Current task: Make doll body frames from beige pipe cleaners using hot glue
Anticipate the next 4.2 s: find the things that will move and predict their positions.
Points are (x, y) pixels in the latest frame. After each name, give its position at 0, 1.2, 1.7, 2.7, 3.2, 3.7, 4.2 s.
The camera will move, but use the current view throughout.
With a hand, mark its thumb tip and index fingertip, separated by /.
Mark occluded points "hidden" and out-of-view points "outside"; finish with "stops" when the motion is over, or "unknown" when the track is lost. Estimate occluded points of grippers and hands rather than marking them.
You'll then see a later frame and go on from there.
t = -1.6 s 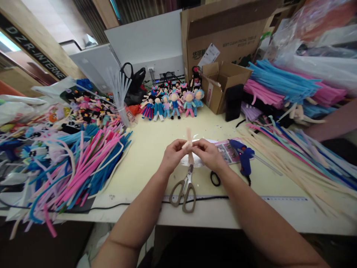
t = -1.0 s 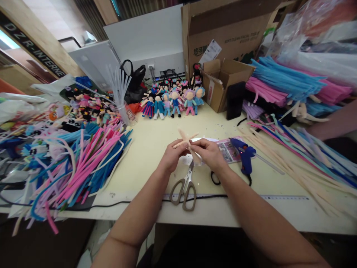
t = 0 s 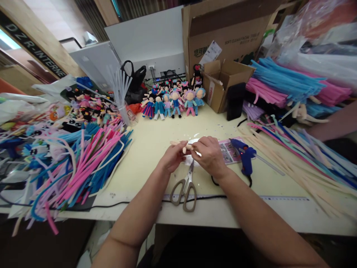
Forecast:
blue hot glue gun: (245, 151) (245, 151) (246, 152) (212, 144) stops
right hand: (193, 147)/(193, 149) (194, 154)/(194, 147) (239, 158)/(248, 154) (207, 147)/(209, 152) stops

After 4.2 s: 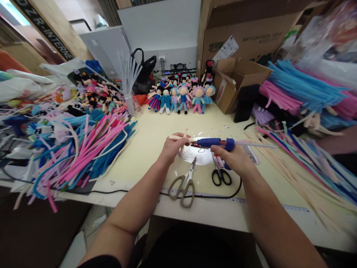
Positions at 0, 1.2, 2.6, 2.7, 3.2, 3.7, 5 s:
blue hot glue gun: (218, 144) (218, 144) (233, 141) (243, 143) (247, 156) stops
black-handled scissors: (219, 171) (219, 171) (219, 171) (219, 171) (219, 171) (215, 178) (194, 150)
left hand: (188, 139)/(190, 139) (189, 139)/(190, 139) (187, 137)/(186, 138) (188, 138)/(186, 139) (189, 139)/(188, 139) (192, 134)/(190, 134) (183, 134)/(182, 136)
right hand: (212, 146)/(215, 153) (213, 146)/(215, 151) (224, 143)/(228, 147) (234, 145)/(236, 147) (242, 174)/(248, 183) (214, 171)/(216, 163) (198, 152)/(197, 150)

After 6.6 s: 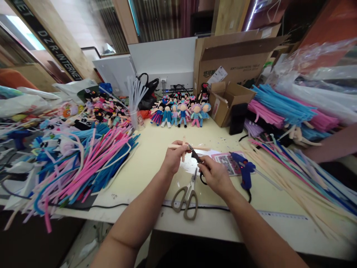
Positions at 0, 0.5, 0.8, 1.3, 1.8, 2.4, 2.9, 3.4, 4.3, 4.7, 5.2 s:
beige pipe cleaner doll frame: (187, 147) (188, 147) (189, 147) (190, 148) (187, 148) (189, 148) (189, 149) (184, 146) (190, 154) (189, 154) (194, 159)
black-handled scissors: (197, 158) (199, 158) (200, 159) (216, 160) (200, 158) (200, 158) (201, 158) (215, 161) (228, 176) stops
left hand: (188, 146)/(186, 147) (190, 146)/(187, 147) (191, 146)/(187, 147) (191, 147)/(189, 148) (188, 146)/(186, 147) (191, 148)/(187, 149) (190, 148)/(188, 149) (185, 144)/(184, 145) (191, 152)/(189, 151) (191, 151)/(188, 150) (199, 159)/(195, 159)
right hand: (200, 165)/(197, 163) (199, 165)/(197, 165) (199, 165)/(199, 165) (211, 156)/(203, 158) (199, 164)/(197, 162) (200, 165)/(200, 162) (200, 162)/(199, 164) (215, 159)/(215, 165) (208, 157)/(205, 159) (208, 156)/(208, 160) (195, 164)/(197, 170)

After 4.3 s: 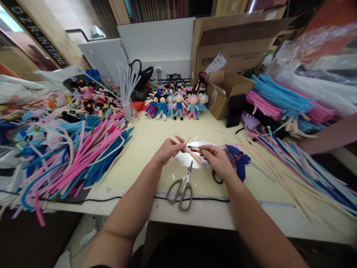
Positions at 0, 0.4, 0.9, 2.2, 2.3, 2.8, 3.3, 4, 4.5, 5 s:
beige pipe cleaner doll frame: (185, 147) (184, 147) (189, 152) (194, 146) (192, 148) (186, 144) (188, 143) (199, 141) (200, 139) (194, 143)
left hand: (186, 145)/(184, 144) (186, 144)/(183, 143) (194, 153)/(190, 153) (191, 146)/(197, 150) (193, 148)/(197, 151) (188, 142)/(190, 142) (189, 143)/(191, 145) (187, 141)/(189, 140) (181, 136)/(182, 142) (193, 148)/(192, 147)
right hand: (203, 150)/(200, 152) (203, 149)/(203, 153) (190, 158)/(192, 163) (194, 151)/(191, 156) (191, 151)/(189, 157) (185, 157)/(186, 161) (188, 153)/(186, 158) (196, 146)/(196, 149) (197, 145)/(197, 148) (191, 152)/(192, 151)

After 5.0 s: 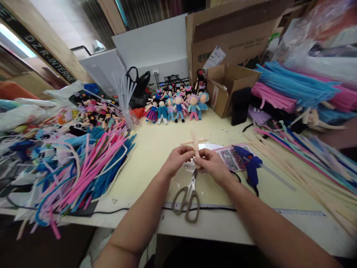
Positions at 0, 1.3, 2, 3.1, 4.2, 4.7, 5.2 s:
left hand: (195, 153)/(195, 152) (197, 159)/(195, 150) (198, 159)/(199, 153) (198, 157)/(197, 154) (198, 154)/(198, 153) (202, 160)/(205, 153) (202, 154)/(199, 151)
right hand: (193, 159)/(195, 157) (195, 158)/(197, 156) (196, 156)/(199, 157) (199, 155)/(197, 158) (197, 155)/(198, 162) (203, 162)/(203, 170) (289, 160)/(281, 158)

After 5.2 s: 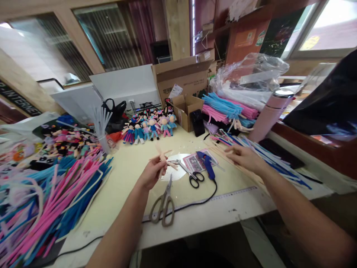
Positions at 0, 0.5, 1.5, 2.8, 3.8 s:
right hand: (226, 155)/(224, 155) (194, 129)/(203, 120) (194, 128)/(203, 120) (198, 128)/(202, 128) (202, 126)/(202, 130)

